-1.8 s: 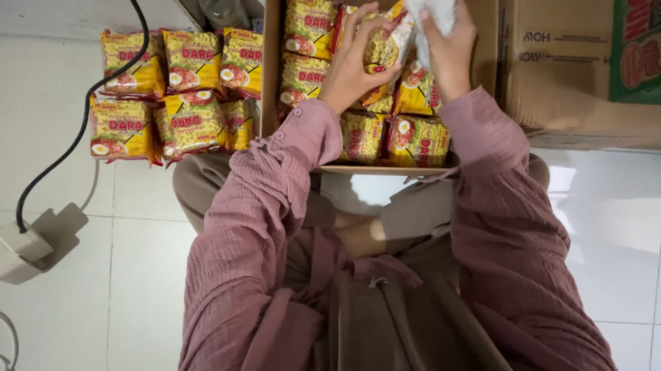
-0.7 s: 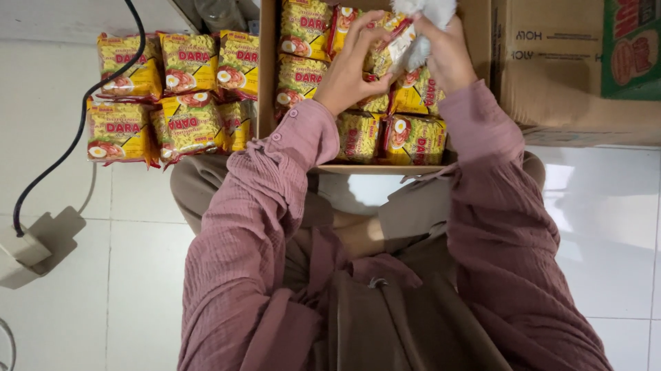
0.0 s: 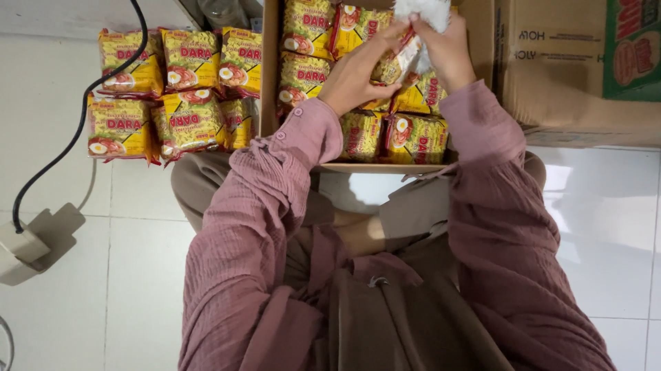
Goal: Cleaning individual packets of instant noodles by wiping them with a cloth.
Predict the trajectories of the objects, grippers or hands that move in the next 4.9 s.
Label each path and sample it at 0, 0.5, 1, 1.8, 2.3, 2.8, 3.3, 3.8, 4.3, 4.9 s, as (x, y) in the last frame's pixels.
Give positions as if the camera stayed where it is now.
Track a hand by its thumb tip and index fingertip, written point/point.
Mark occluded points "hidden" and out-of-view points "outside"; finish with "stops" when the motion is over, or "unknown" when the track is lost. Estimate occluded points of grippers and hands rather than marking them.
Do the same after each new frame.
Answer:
yellow instant noodle packet: (398, 57) (393, 54) (384, 57) (404, 61) (383, 59) (381, 62) (384, 59) (392, 54) (399, 50) (418, 53)
white cloth: (423, 19) (421, 13) (405, 28) (435, 21) (403, 33) (384, 53) (388, 55) (425, 22) (434, 25) (445, 12)
left hand: (399, 90)/(407, 40) (398, 84)/(391, 49) (400, 79)/(389, 30) (399, 96)/(405, 59) (397, 85)/(385, 30) (391, 83)/(381, 8) (394, 83)/(376, 9) (406, 87)/(381, 11) (413, 85)/(385, 9) (405, 87)/(402, 36)
right hand: (409, 16)/(413, 11) (410, 16)/outside (397, 31)/(397, 23) (438, 5)/(434, 4) (394, 36)/(396, 35) (372, 44)/(383, 41) (380, 48)/(383, 45) (408, 19)/outside (430, 13)/(450, 19) (437, 14)/(439, 15)

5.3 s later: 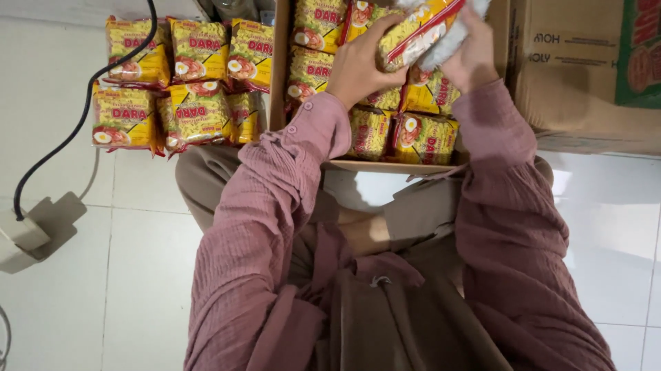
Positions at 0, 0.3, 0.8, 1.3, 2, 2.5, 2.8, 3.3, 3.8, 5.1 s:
yellow instant noodle packet: (418, 33) (412, 35) (415, 30) (389, 29) (408, 25) (410, 38) (407, 35) (416, 36) (398, 35) (414, 37)
white cloth: (452, 35) (451, 30) (464, 25) (436, 31) (452, 38) (457, 19) (455, 29) (473, 17) (439, 23) (474, 20)
left hand: (411, 69)/(401, 20) (409, 68)/(403, 17) (409, 64)/(399, 16) (381, 30)/outside (399, 50)/(389, 3) (416, 74)/(402, 14) (407, 66)/(396, 13) (408, 71)/(407, 11) (398, 67)/(392, 11) (408, 71)/(405, 16)
right hand: (459, 3)/outside (442, 5)/outside outside/(502, 10) (430, 11)/(423, 7) (452, 5)/(476, 13) (432, 9)/outside outside (456, 4)/outside (433, 27)/(430, 17) (461, 6)/outside

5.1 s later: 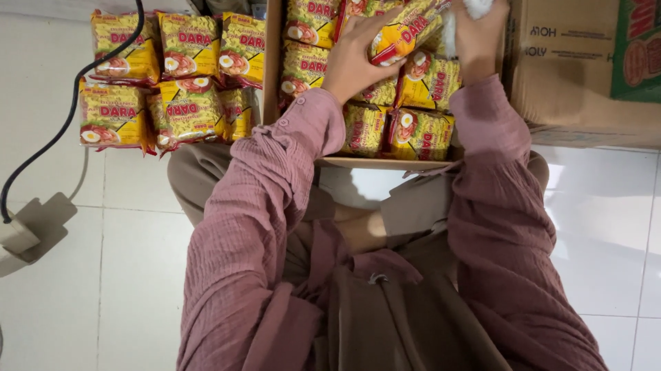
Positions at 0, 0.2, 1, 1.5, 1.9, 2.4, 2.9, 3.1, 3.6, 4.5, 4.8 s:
yellow instant noodle packet: (407, 31) (410, 34) (408, 33) (395, 43) (404, 45) (416, 36) (402, 35) stops
white cloth: (467, 12) (467, 12) (493, 13) (434, 19) (443, 13) (457, 29) (448, 21) (450, 16) (452, 13) stops
right hand: outside outside outside/(536, 20) (419, 6)/outside (452, 3)/outside outside (426, 4)/outside (428, 7)/outside (420, 2)/outside (431, 4)/(436, 7) (431, 5)/(435, 3)

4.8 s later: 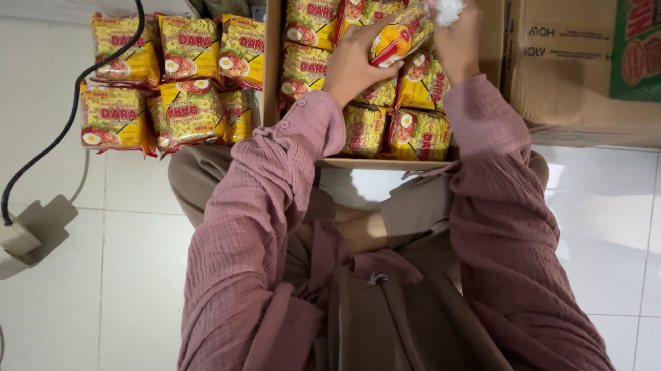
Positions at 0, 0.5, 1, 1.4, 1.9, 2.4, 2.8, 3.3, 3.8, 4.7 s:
yellow instant noodle packet: (401, 35) (401, 36) (406, 36) (399, 43) (403, 41) (415, 35) (387, 28) (415, 39) (399, 38) (385, 28)
white cloth: (446, 10) (452, 12) (467, 16) (439, 22) (453, 14) (461, 20) (428, 38) (454, 15) (449, 16) (438, 18)
left hand: (399, 65)/(394, 15) (400, 66)/(395, 15) (398, 68)/(396, 17) (397, 74)/(398, 18) (395, 71)/(400, 18) (410, 64)/(402, 12) (388, 37)/(372, 12) (409, 64)/(397, 19) (404, 57)/(387, 14) (376, 27)/(369, 21)
right hand: (429, 5)/(433, 3) outside outside (416, 2)/outside (424, 6)/outside outside outside/(442, 3) outside (423, 9)/outside (424, 5)/outside

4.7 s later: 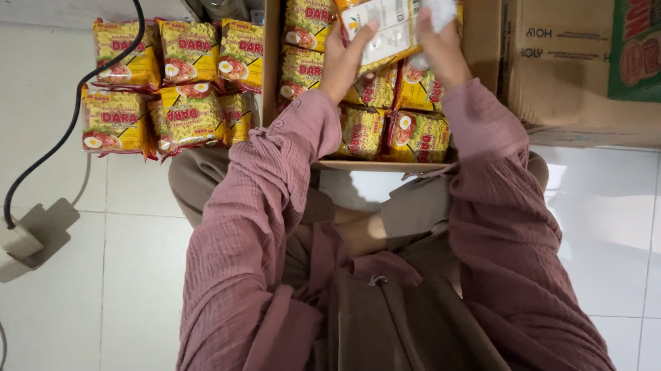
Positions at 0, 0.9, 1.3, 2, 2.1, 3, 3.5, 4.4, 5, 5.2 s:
yellow instant noodle packet: (384, 29) (373, 24) (384, 17) (399, 25) (397, 25) (397, 30) (397, 30) (388, 44) (397, 48) (400, 50)
white cloth: (437, 19) (434, 17) (441, 18) (453, 22) (455, 23) (455, 15) (451, 17) (406, 34) (436, 16) (440, 15)
left hand: (375, 28)/(369, 22) (349, 12)/(317, 12) (337, 17)/outside (395, 54)/(371, 21) (393, 52)/(366, 17) (388, 56)/(369, 17) (397, 53)/(379, 20) (393, 61)/(369, 22) (402, 68)/(393, 28) (402, 70)/(397, 30)
right hand: (423, 6)/outside (416, 19)/(423, 9) (425, 1)/outside unknown

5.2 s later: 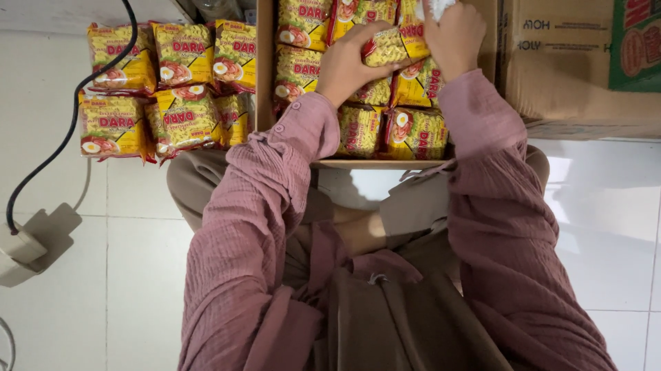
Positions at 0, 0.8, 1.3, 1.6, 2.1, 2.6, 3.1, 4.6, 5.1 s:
yellow instant noodle packet: (397, 46) (380, 43) (388, 40) (382, 41) (384, 41) (383, 45) (385, 50) (382, 34) (376, 39)
white cloth: (436, 9) (402, 22) (420, 19) (401, 28) (409, 27) (398, 33) (400, 38) (433, 34) (430, 24)
left hand: (399, 66)/(393, 26) (392, 54)/(369, 16) (396, 58)/(383, 20) (394, 53)/(373, 33) (393, 56)/(372, 17) (388, 64)/(375, 41) (398, 67)/(381, 32) (392, 40)/(358, 49) (387, 31)/(367, 32)
right hand: outside/(437, 31) (387, 32)/(384, 10) (414, 24)/(410, 7) (390, 40)/(388, 25) (401, 38)/(391, 19) (387, 37)/(379, 24) (408, 43)/(389, 27) outside/(459, 2) outside/(421, 23)

